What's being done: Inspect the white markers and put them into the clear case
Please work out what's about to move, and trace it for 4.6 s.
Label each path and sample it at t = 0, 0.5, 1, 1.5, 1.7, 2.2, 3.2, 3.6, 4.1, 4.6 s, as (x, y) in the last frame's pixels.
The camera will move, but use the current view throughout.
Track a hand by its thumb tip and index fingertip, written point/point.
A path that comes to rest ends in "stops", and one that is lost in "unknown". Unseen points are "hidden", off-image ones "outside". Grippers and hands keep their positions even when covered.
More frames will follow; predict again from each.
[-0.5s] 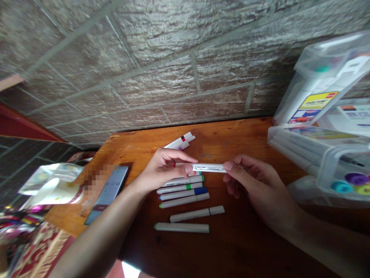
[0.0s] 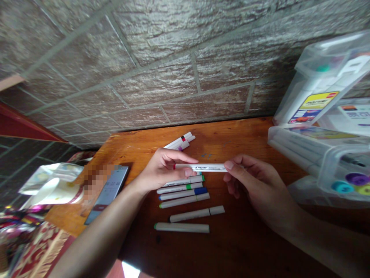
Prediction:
left hand: (195, 175)/(199, 162) (196, 171)/(199, 163) (195, 172)/(198, 163) (195, 170)/(198, 163) (195, 171)/(198, 163) (196, 171)/(198, 163) (196, 171)/(199, 162) (194, 170)/(199, 162) (188, 169)/(198, 162) (185, 170)/(198, 161)

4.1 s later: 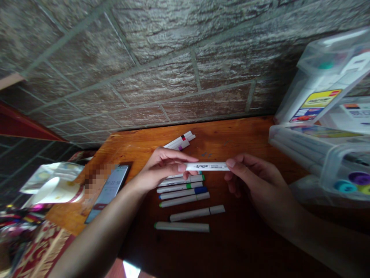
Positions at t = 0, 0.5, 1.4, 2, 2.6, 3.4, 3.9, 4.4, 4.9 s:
left hand: (189, 169)/(198, 161) (185, 169)/(198, 160) (182, 169)/(198, 160) (179, 170)/(198, 160) stops

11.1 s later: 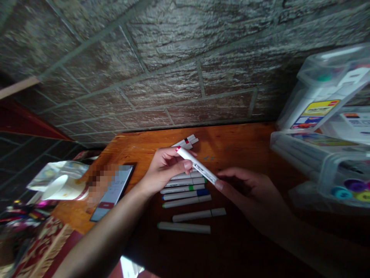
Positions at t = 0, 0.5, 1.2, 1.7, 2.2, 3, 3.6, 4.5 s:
white marker with red end: (201, 168) (209, 166) (229, 179) (234, 182) (233, 191) (231, 193) stops
left hand: (194, 165)/(196, 159) (208, 162)/(209, 164) (230, 188)/(234, 175) (232, 193)/(234, 181) (229, 193)/(235, 182) (231, 195)/(236, 185) stops
right hand: (214, 182)/(211, 181) (215, 187)/(212, 182) (223, 180)/(227, 182) (221, 186)/(224, 184) (221, 186)/(220, 183) stops

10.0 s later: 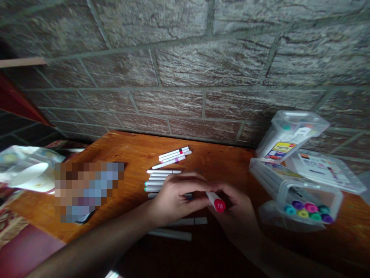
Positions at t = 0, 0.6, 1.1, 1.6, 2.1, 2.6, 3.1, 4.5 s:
white marker with red end: (213, 198) (204, 181) (206, 183) (205, 179) (202, 175) (199, 172) (201, 174) (205, 176)
left hand: (214, 204)/(216, 194) (213, 196)/(205, 188) (212, 197)/(209, 188) (209, 187)/(209, 181) (203, 176)/(204, 173) (198, 172)/(198, 169) (197, 177)/(195, 170) (181, 153)/(190, 161)
right hand: (207, 197)/(204, 193) (204, 198)/(201, 205) (203, 197)/(200, 201) (204, 196)/(201, 205) (204, 197)/(199, 199) (210, 190)/(204, 193) (217, 186)/(215, 184) (216, 186)/(216, 188)

